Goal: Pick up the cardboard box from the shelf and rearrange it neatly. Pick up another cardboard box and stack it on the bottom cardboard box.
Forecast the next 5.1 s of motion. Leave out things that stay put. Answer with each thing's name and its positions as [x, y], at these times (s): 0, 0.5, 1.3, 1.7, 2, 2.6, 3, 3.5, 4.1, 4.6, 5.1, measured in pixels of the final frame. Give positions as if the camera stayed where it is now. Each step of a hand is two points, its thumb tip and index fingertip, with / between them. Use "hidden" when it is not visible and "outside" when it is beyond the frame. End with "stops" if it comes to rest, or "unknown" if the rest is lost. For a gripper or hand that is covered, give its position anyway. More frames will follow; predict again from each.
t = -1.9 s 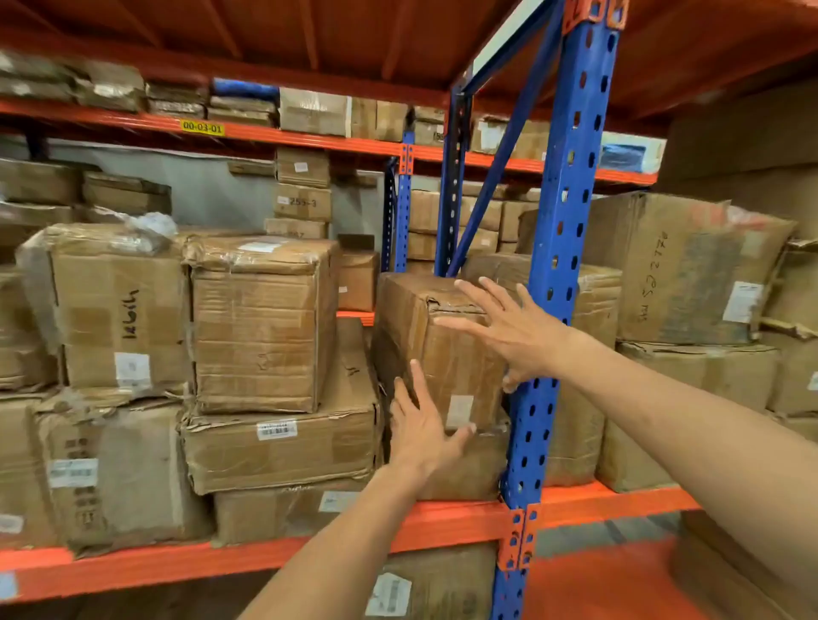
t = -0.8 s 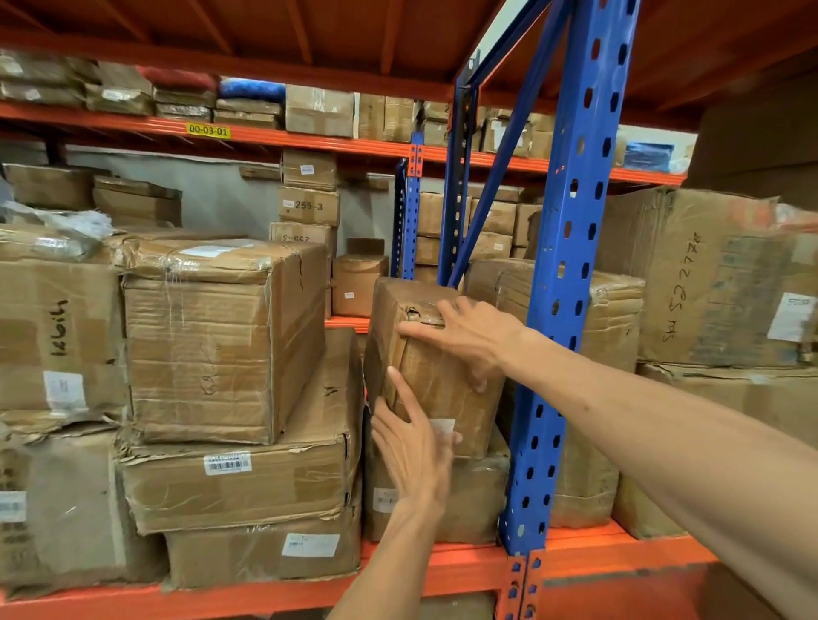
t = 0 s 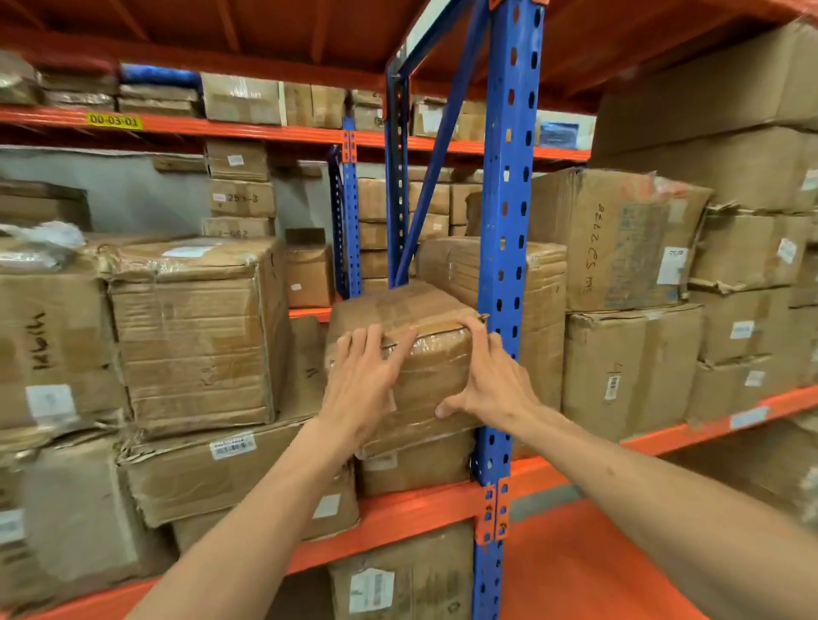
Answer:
creased cardboard box with faint scribble: [198, 332] [198, 332] [198, 332] [243, 328] [276, 319] [327, 288] [417, 279] [409, 276] [390, 270] stops
cardboard box marked 'lebih': [51, 339] [51, 339] [51, 339] [51, 339] [51, 339] [51, 339] [51, 339] [51, 339] [51, 339] [68, 343] [174, 329]
left hand: [378, 385]/[409, 322] [388, 372]/[413, 313] [223, 367]/[101, 347] [243, 385]/[142, 363] [263, 372]/[191, 325] [310, 309]/[275, 265] [405, 273]/[388, 231] [402, 274]/[384, 224] [146, 320]/[15, 258] [96, 382]/outside [109, 366]/[40, 295]
right hand: [433, 420]/[459, 320] [425, 395]/[457, 318] [146, 314]/[109, 223] [214, 310]/[142, 220] [271, 294]/[246, 231] [365, 285]/[384, 230] [458, 286]/[464, 220] [451, 287]/[463, 222] [204, 271]/[186, 194] [13, 334]/outside [133, 318]/[151, 228]

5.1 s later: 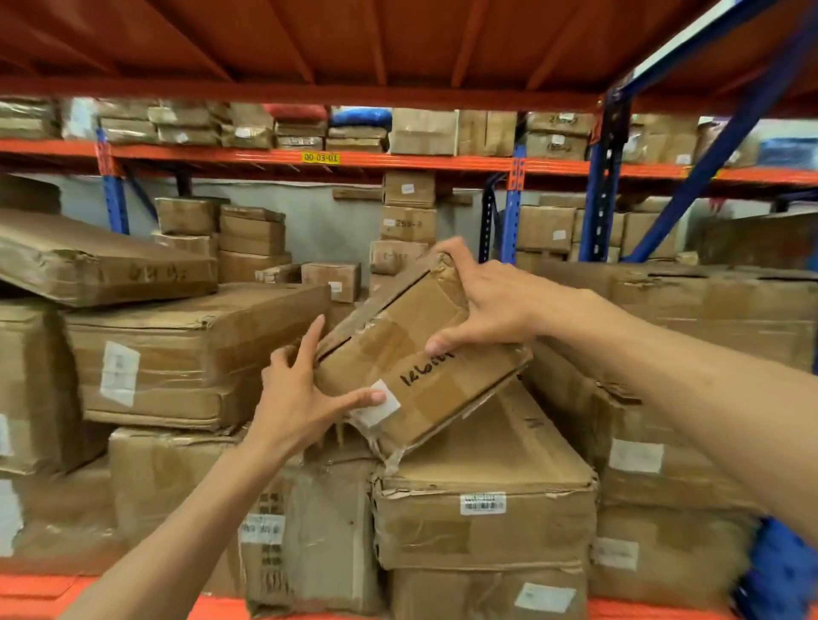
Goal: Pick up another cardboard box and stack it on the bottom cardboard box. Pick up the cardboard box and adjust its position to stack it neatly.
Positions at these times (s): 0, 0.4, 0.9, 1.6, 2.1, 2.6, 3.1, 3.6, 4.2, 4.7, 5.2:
cardboard box marked 'lebih': [419, 358] [477, 379] [521, 391] [504, 380] [505, 388] stops
long flat cardboard box: [96, 260] [96, 260] [96, 260] [96, 260] [96, 260] outside outside outside [360, 229] [523, 303] [517, 299]
left hand: [385, 394]/[324, 312] [449, 406]/[430, 320] [501, 402]/[481, 336] [464, 406]/[416, 308] [166, 387]/[41, 327] [108, 296]/[1, 195] [32, 285]/[30, 258] outside [309, 225]/[288, 195] [505, 317]/[481, 284] [492, 321]/[464, 282]
right hand: [420, 349]/[428, 256] [517, 408]/[524, 321] [565, 399]/[582, 340] [540, 383]/[562, 299] [252, 370]/[286, 281] [116, 281]/[201, 250] [119, 295]/[147, 257] [51, 284]/[86, 252] [376, 245]/[380, 214] [569, 311]/[567, 289] [561, 315]/[557, 288]

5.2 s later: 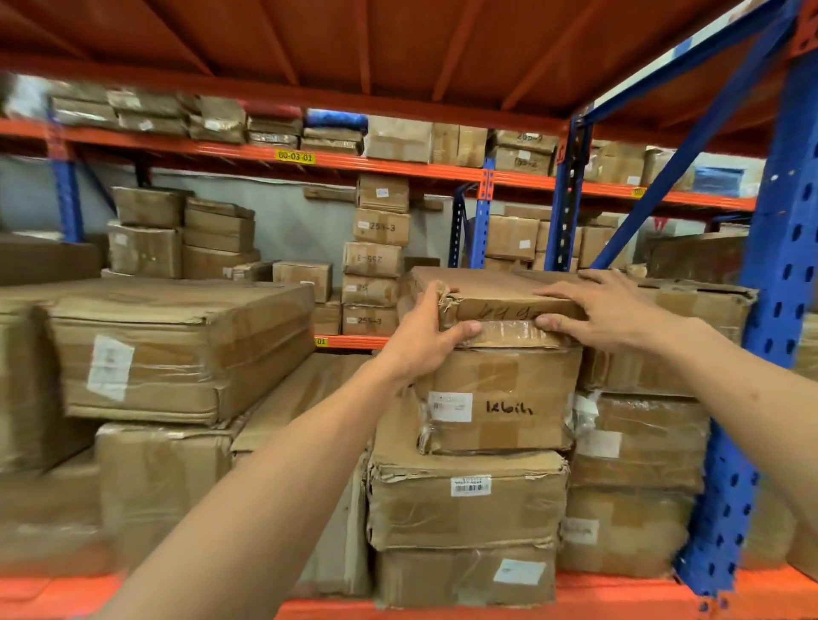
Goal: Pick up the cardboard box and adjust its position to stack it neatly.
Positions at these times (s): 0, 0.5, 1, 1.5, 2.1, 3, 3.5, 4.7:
cardboard box with slanted white label: [179, 349] [179, 349] [179, 357] [210, 339] [328, 341] [377, 346] [380, 327] [380, 327]
cardboard box marked '5472': [32, 384] [32, 384] [32, 384] [32, 384] [32, 384] [32, 384] [26, 364] [23, 377]
left hand: [481, 323]/[455, 287] [267, 314]/[241, 261] [124, 398]/[44, 332] [174, 365]/[76, 280] [290, 348]/[285, 245] [313, 359]/[298, 245] [32, 343]/outside outside
right hand: [540, 319]/[535, 295] [332, 271]/[348, 244] [121, 342]/[153, 286] [196, 329]/[204, 286] [300, 325]/[371, 220] [347, 287]/[373, 248] [83, 298]/[135, 251] outside/[32, 291]

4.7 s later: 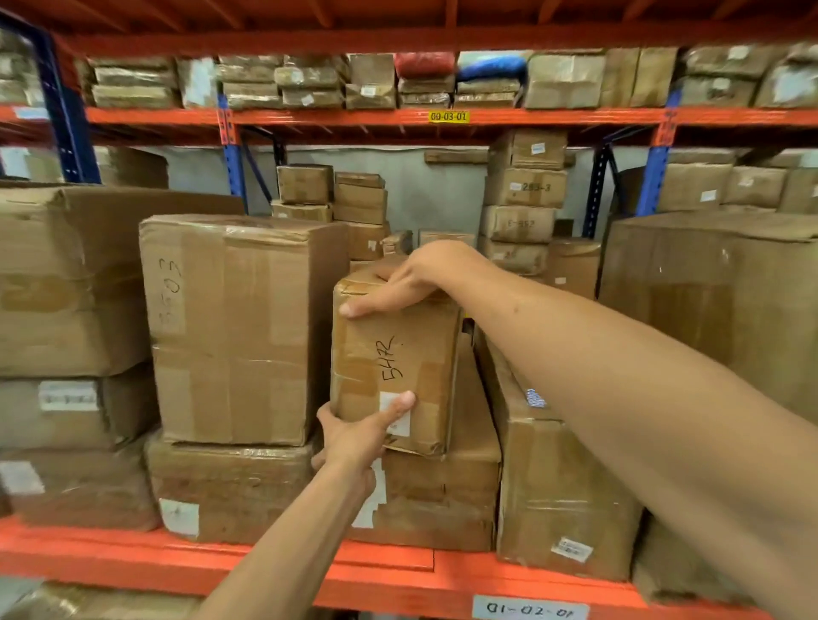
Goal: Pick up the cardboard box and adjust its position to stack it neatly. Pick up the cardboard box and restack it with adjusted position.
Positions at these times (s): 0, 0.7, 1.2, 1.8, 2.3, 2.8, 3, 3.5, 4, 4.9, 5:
cardboard box marked '5472': [396, 362] [433, 348] [588, 311] [685, 350] [721, 346] [364, 323] stops
cardboard box marked '3503': [243, 330] [243, 330] [243, 330] [243, 330] [243, 330] [243, 330] [243, 330] [272, 327] [366, 352] [394, 362] [391, 362]
left hand: [415, 393]/[344, 390] [401, 333]/[354, 346] [537, 293]/[495, 267] [601, 335]/[585, 289] [588, 340]/[564, 279] [305, 348]/[195, 310] [263, 351]/[135, 295] [270, 360]/[174, 266] [352, 397]/[394, 298] [335, 359]/[340, 305] [333, 360]/[338, 305]
right hand: [337, 313]/[388, 275] [417, 248]/[443, 298] [651, 222]/[621, 264] [652, 363]/[632, 275] [639, 356]/[617, 277] [368, 284]/[370, 216] [230, 268]/[229, 180] [243, 302]/[198, 195] [394, 366]/[469, 270] [428, 369]/[425, 296] [423, 369]/[424, 296]

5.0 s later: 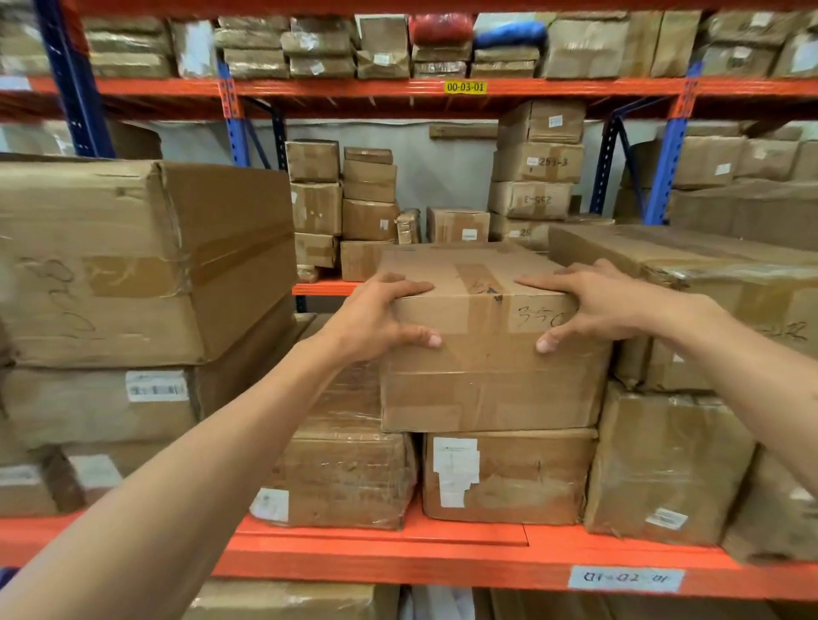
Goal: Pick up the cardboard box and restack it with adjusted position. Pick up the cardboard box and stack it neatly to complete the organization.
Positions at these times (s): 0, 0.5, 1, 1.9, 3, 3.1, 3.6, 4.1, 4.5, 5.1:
cardboard box marked '3503': [489, 341] [473, 351] stops
cardboard box marked '1028': [134, 262] [134, 262] [115, 264] [143, 254] [293, 333] [284, 332] [292, 330] [292, 347] stops
left hand: [441, 341]/[431, 284] [377, 329]/[351, 252] [127, 326]/outside [111, 306]/[62, 258] [240, 351]/[250, 262] [242, 354]/[255, 258] [243, 353]/[253, 251] [94, 309]/[42, 209] outside outside
right hand: [534, 347]/[516, 273] [425, 289]/[427, 241] [129, 225]/[159, 118] [161, 251]/[182, 158] [309, 342]/[360, 332] [279, 317]/[318, 227] [274, 345]/[303, 253] [188, 275]/[219, 200] outside outside

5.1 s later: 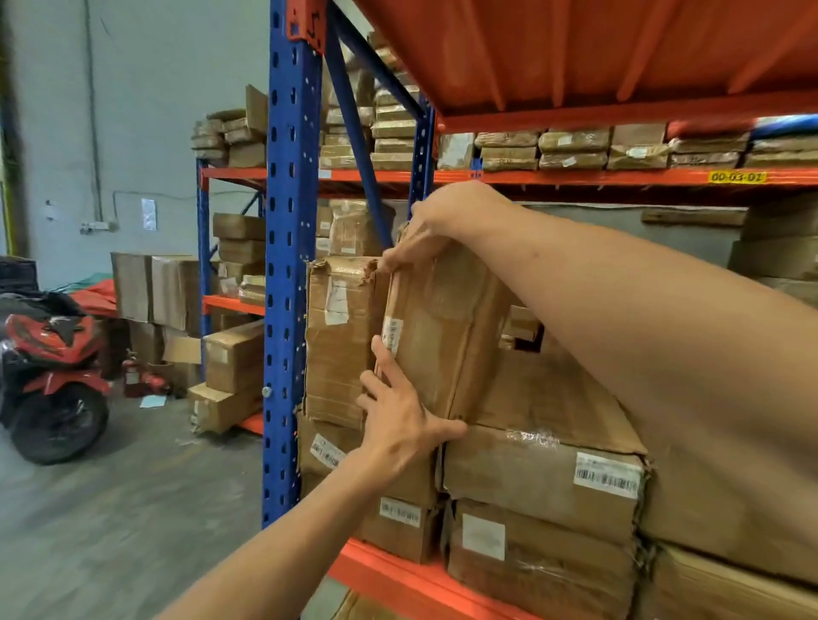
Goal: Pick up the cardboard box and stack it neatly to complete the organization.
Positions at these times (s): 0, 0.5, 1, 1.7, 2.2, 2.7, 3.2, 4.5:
taped cardboard box with small barcode sticker: [441, 326] [542, 372] [553, 370] [550, 371] [458, 370] stops
worn cardboard box marked 'X': [343, 339] [343, 339] [343, 339] [343, 339] [342, 340] [329, 316] [323, 336] [346, 365]
left hand: [464, 423]/[370, 338] [453, 417]/[492, 312] [533, 414]/[517, 325] [494, 415]/[458, 315] [375, 394]/[291, 350] [349, 402]/[319, 320] [346, 415]/[336, 318] [336, 419]/[365, 341]
right hand: [373, 262]/[414, 216] [560, 334]/[576, 324] [602, 409]/[582, 328] [559, 378]/[567, 320] [389, 319]/[322, 261] [394, 349]/[345, 260] [403, 370]/[389, 281] [408, 425]/[427, 349]

